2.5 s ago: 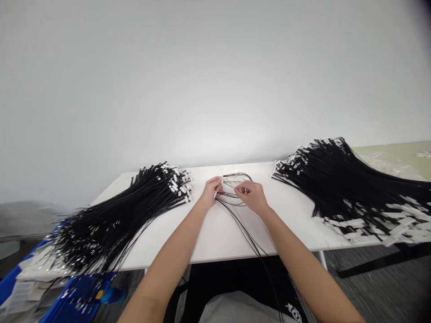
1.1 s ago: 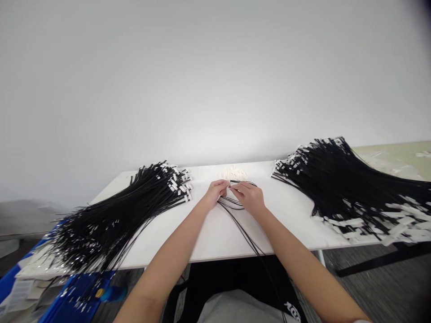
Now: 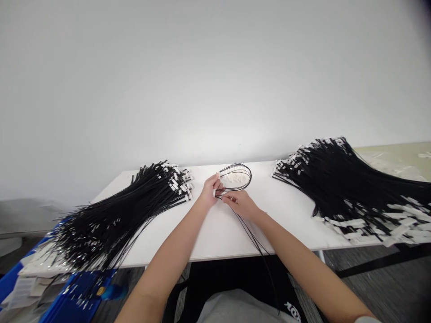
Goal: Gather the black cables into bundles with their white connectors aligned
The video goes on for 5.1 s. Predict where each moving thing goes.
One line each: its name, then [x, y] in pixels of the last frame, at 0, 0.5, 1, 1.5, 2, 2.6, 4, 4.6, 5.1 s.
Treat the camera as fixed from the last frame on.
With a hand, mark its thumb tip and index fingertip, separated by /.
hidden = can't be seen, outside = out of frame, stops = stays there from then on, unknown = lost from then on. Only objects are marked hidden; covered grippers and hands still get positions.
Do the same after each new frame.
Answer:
bunch of black cables with white connectors: [237, 188] [239, 189] [240, 187] [238, 188] [236, 190] [236, 191] [235, 198] [234, 199] [233, 186]
left hand: [218, 173]/[217, 183] [222, 175]/[218, 186] [218, 173]/[218, 181] [216, 172]/[218, 179] [220, 174]/[218, 182] [220, 174]/[216, 184] [227, 178]/[223, 186] [228, 180]/[226, 186] [215, 172]/[214, 180]
right hand: [225, 199]/[222, 202] [226, 199]/[226, 202] [229, 191]/[229, 195] [276, 166]/[271, 166] [241, 182]/[239, 181] [241, 183]/[238, 184] [238, 186]/[235, 186] [237, 188]/[233, 190] [232, 195]/[229, 195]

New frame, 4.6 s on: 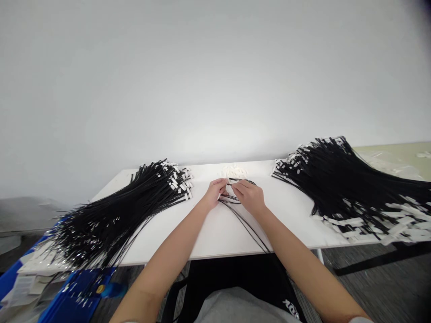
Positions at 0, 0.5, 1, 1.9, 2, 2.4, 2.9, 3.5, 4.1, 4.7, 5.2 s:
bunch of black cables with white connectors: [234, 198] [232, 185] [235, 186] [235, 186] [236, 187] [232, 191] [231, 192] [232, 192] [233, 199] [232, 197] [228, 181]
left hand: [228, 179]/[226, 185] [214, 171]/[214, 179] stops
right hand: [237, 187]/[232, 189] [231, 194]/[228, 194] [226, 197]/[226, 200] [278, 168]/[273, 167] [281, 167]/[275, 166] [237, 184]/[235, 186] [237, 187]/[234, 191] [238, 185]/[233, 186] [234, 187]/[232, 185] [234, 187]/[230, 184] [229, 193]/[227, 194]

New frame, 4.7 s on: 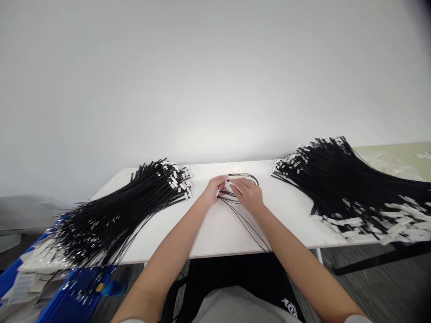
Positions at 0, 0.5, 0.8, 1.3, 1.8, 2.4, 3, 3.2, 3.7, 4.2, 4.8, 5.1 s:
bunch of black cables with white connectors: [232, 196] [228, 181] [229, 181] [230, 180] [232, 186] [231, 190] [232, 191] [232, 191] [233, 193] [232, 195] stops
left hand: [226, 175]/[223, 182] [208, 167]/[210, 171] [209, 167]/[211, 171] [208, 167]/[211, 171] [213, 169]/[212, 176] [220, 172]/[215, 181] [221, 173]/[216, 182] [221, 173]/[216, 182] [222, 174]/[217, 182] [225, 176]/[221, 183] [228, 178]/[226, 185] [228, 179]/[225, 186]
right hand: [234, 187]/[230, 183] [229, 193]/[227, 193] [224, 197]/[224, 197] [230, 193]/[226, 189] [263, 168]/[260, 167] [236, 184]/[234, 185] [237, 184]/[234, 184] [237, 184]/[235, 185] [238, 184]/[235, 184] [236, 185]/[234, 186] stops

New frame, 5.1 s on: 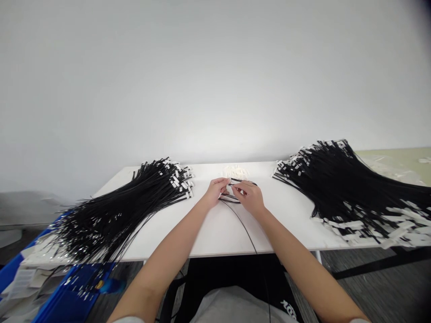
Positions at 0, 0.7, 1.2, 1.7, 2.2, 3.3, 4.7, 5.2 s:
bunch of black cables with white connectors: [232, 198] [229, 180] [233, 183] [232, 189] [233, 189] [232, 190] [234, 198] [232, 199]
left hand: [230, 179]/[226, 186] [208, 166]/[209, 170] [213, 168]/[210, 177] [222, 173]/[222, 176] [222, 172]/[222, 176] [220, 171]/[216, 179] [229, 177]/[230, 183] [229, 179]/[230, 183]
right hand: [236, 187]/[234, 190] [226, 200]/[225, 188] [273, 168]/[267, 170] [238, 184]/[237, 184] [242, 185]/[239, 185] [239, 187]/[236, 187] [238, 187]/[237, 187] [236, 188]/[235, 190]

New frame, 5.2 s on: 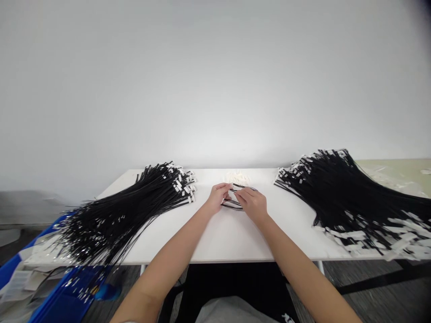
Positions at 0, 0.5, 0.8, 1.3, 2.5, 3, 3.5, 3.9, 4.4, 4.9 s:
bunch of black cables with white connectors: [234, 205] [241, 206] [245, 186] [257, 188] hidden hidden hidden hidden hidden hidden
left hand: [232, 184]/[232, 189] [233, 185]/[233, 191] [215, 173]/[217, 176] [224, 178]/[224, 180] [228, 183]/[227, 184] [229, 186]/[228, 186] [217, 184]/[219, 179] [177, 173]/[170, 166] [175, 173]/[172, 170] [187, 174]/[186, 169]
right hand: [239, 193]/[237, 195] [247, 187]/[249, 177] [277, 178]/[266, 172] [255, 177]/[243, 177] unknown

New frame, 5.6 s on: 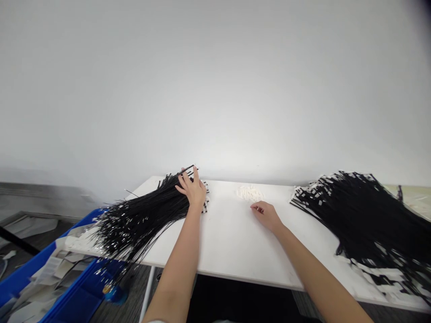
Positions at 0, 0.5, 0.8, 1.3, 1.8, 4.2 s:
left hand: [200, 182]/[195, 168] [210, 182]/[207, 179] [211, 182]/[208, 186] [208, 181]/[205, 178] [205, 181]/[204, 175] unknown

